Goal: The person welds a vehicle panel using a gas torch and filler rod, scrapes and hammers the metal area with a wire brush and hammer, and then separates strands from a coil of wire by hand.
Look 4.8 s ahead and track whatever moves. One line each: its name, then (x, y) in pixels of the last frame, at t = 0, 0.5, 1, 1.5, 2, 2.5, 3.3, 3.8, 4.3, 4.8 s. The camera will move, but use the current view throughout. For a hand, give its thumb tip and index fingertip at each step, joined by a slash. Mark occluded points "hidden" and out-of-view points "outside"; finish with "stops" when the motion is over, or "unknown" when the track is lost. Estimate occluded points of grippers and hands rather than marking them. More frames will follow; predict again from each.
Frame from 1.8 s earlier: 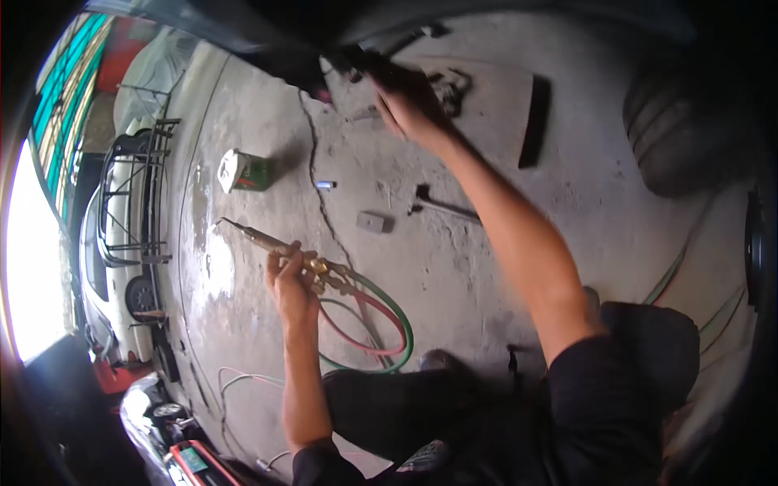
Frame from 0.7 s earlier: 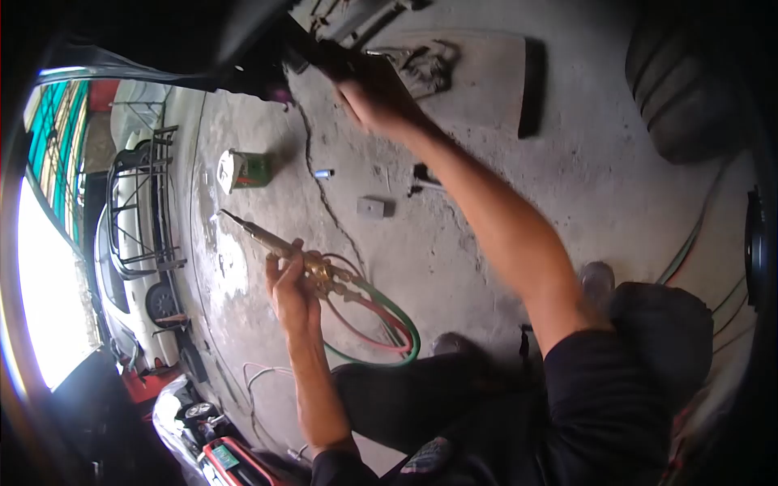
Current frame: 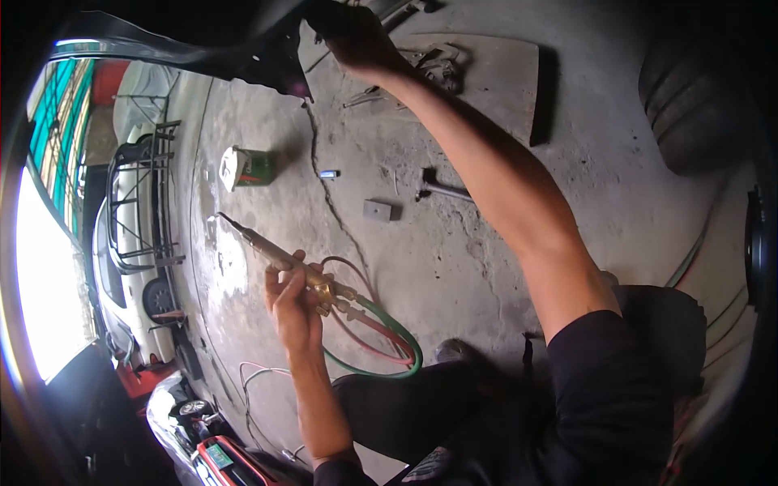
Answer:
brass gas torch with hoses: (292, 265) (288, 268) (297, 264) (289, 278) (278, 273) (278, 264) (293, 271) (300, 251) (289, 257) (287, 248)
wooden wire brush: (319, 17) (321, 42) (325, 88) (320, 35) (354, 9) (377, 34) (313, 35) (324, 82) (347, 38) (390, 111)
left hand: (300, 270)/(287, 256) (299, 274)/(284, 258) (308, 276)/(292, 261) (298, 288)/(283, 273) (292, 284)/(282, 269) (298, 280)/(287, 266) (301, 283)/(287, 268) (310, 265)/(298, 252) (306, 274)/(294, 263) (306, 263)/(295, 251)
right hand: (318, 22)/(305, 17) (333, 59)/(332, 43) (354, 125)/(346, 103) (327, 44)/(324, 58) (329, 27)/(345, 41) (355, 83)/(356, 102) (317, 9)/(314, 39) (353, 116)/(351, 81) (342, 50)/(351, 66) (401, 169)/(383, 139)

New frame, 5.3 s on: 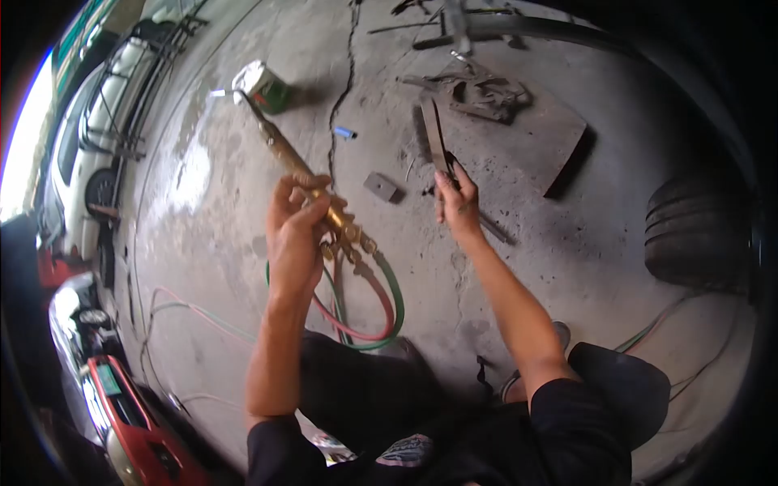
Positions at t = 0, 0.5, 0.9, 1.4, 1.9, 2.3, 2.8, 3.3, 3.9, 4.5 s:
brass gas torch with hoses: (301, 174) (305, 168) (249, 203) hidden (230, 26) (226, 32) (106, 90) (20, 292) (66, 180) (219, 177)
green can with white top: (261, 87) (261, 87) (261, 87) (261, 87) (261, 87) (261, 87) (261, 87) (261, 87) (261, 87) (269, 101)
left hand: (323, 200)/(317, 179) (342, 199)/(333, 188) (200, 291)/(203, 248) outside/(207, 477) (132, 411)/(144, 402) (70, 164)/(82, 159) (105, 85)/(117, 77) (117, 38)/(118, 44) (147, 41)/(145, 54) (246, 94)/(251, 106)
right hand: (440, 172)/(435, 175) (408, 184)/(400, 185) (261, 303)/(297, 284) unknown

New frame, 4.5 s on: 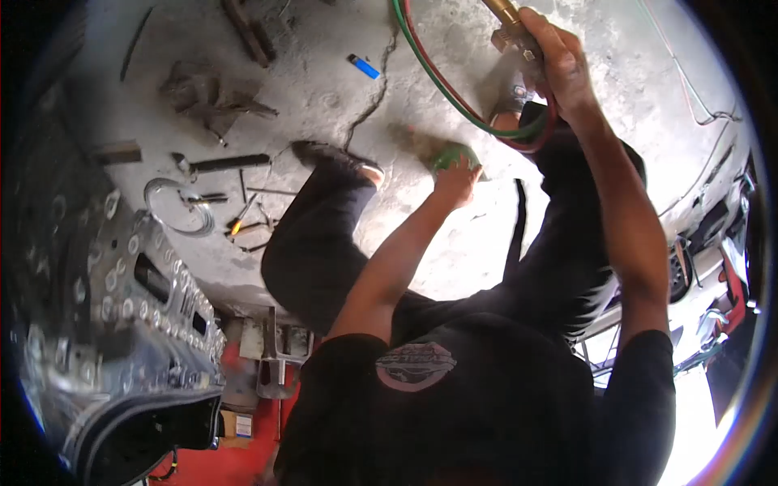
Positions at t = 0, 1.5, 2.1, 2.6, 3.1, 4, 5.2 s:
brass gas torch with hoses: (504, 15) (640, 234) (559, 224) (420, 105) (446, 14) outside outside
green can with white top: (455, 168) hidden hidden hidden (443, 182) (443, 182) hidden
left hand: (470, 189)/(472, 168) (357, 321)/(352, 323) (395, 324)/(387, 319) (293, 200)/(294, 197) (309, 182)/(302, 180) (262, 190)/(253, 188) (220, 194)/(218, 192)
right hand: (535, 17)/(507, 31) (642, 196)/(629, 180) (594, 198)/(576, 179) (463, 88)/(461, 90) (495, 29)/(488, 37) outside (487, 63)/(482, 45)

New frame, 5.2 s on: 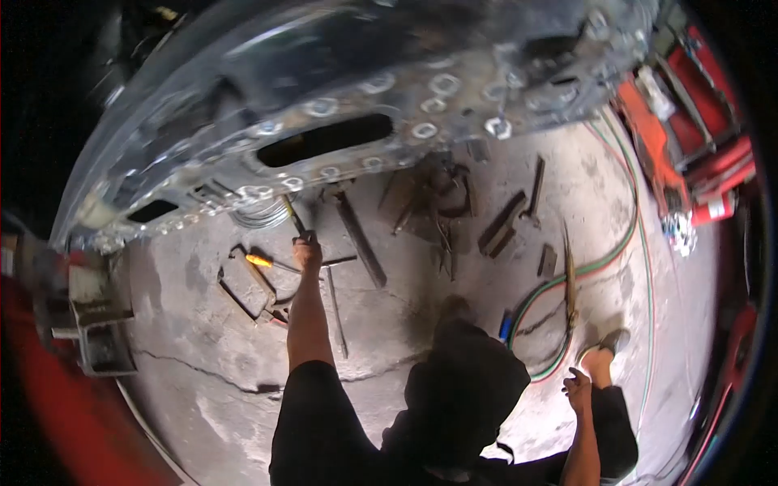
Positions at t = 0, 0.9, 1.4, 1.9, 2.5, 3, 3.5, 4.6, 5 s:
yellow-handled hammer: (295, 219) (324, 296) (328, 299) (332, 302) (332, 302) (332, 302) (332, 302) (332, 302) hidden
coil of silver wire: (261, 207) (261, 207) (257, 206) (270, 215) (254, 227) (268, 228) (246, 237) hidden hidden
left hand: (313, 236)/(312, 232) (339, 318)/(339, 318) (298, 217)/(286, 202) (302, 225)/(297, 214) (276, 234)/(272, 229) (298, 238)/(295, 232) (268, 239)/(260, 236) unknown
right hand: (567, 380)/(570, 370) (193, 154)/(181, 91) (147, 99)/(157, 31) (145, 99)/(137, 43) (123, 144)/(152, 81) (139, 119)/(160, 72) (118, 157)/(133, 116) (691, 393)/(706, 337) unknown

